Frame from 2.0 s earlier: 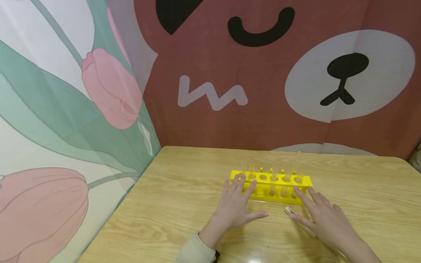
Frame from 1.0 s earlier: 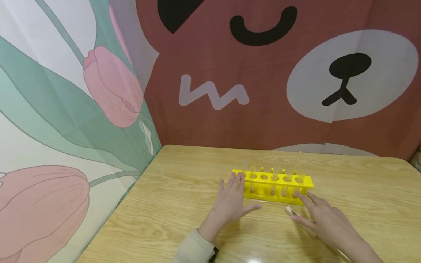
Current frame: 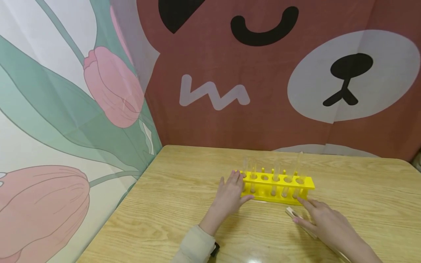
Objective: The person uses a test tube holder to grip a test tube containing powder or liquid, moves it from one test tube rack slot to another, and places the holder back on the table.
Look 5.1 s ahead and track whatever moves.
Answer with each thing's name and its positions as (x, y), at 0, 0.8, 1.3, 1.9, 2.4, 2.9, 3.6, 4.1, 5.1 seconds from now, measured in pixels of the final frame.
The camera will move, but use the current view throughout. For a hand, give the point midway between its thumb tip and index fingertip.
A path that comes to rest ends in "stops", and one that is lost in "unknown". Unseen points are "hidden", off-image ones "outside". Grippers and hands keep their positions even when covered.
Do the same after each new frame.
wooden test tube holder: (307, 229) (307, 229) (307, 229) (307, 229) (307, 229) (300, 221) stops
left hand: (250, 186) (244, 182) (241, 179) (241, 177) (243, 179) stops
right hand: (297, 210) (299, 214) (299, 216) (300, 218) (303, 220) (306, 221) (306, 226) (308, 231) (313, 234)

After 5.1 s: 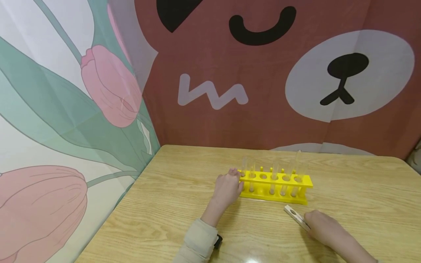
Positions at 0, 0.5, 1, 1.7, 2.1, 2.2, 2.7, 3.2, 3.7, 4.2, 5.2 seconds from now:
wooden test tube holder: (300, 219) (298, 220) (297, 218) (297, 217) (298, 216) (297, 217) (297, 215) (297, 213) (295, 211) (294, 209) (292, 207)
right hand: (311, 232) (310, 231) (310, 229) (309, 228) (309, 228) (309, 228) (308, 227) (307, 226) (304, 222) (302, 220) (300, 215)

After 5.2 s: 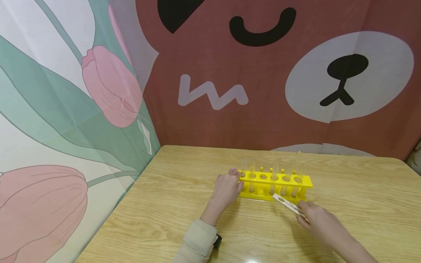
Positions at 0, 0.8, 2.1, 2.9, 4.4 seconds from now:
wooden test tube holder: (291, 207) (290, 204) (288, 202) (287, 199) (285, 196)
right hand: (300, 215) (298, 214) (296, 211) (294, 209) (292, 204)

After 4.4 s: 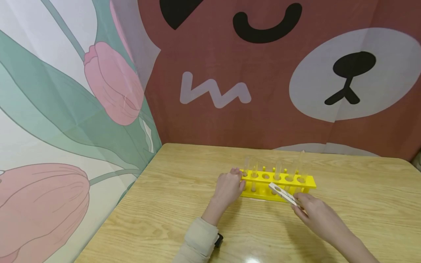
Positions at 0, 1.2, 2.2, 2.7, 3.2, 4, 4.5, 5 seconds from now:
wooden test tube holder: (287, 197) (286, 194) (284, 192) (282, 192) (282, 192) (280, 190) stops
right hand: (295, 205) (293, 204) (291, 203) (289, 203) (288, 202) (286, 201) stops

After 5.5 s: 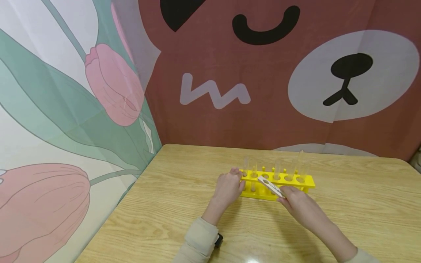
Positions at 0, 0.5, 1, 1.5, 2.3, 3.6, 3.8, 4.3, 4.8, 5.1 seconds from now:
wooden test tube holder: (274, 188) (275, 188) (275, 188) (275, 188) (273, 187) (271, 186) (270, 185) (269, 185) (268, 183) (267, 182)

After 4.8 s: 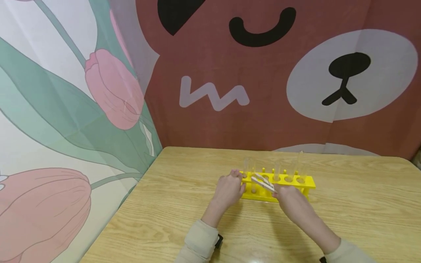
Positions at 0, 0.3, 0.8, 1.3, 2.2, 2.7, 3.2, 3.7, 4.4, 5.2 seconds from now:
wooden test tube holder: (267, 184) (266, 183) (265, 182) (265, 181) (263, 180) stops
right hand: (275, 196) (276, 194) (275, 194) (274, 193) (273, 192) (273, 191) (272, 190) stops

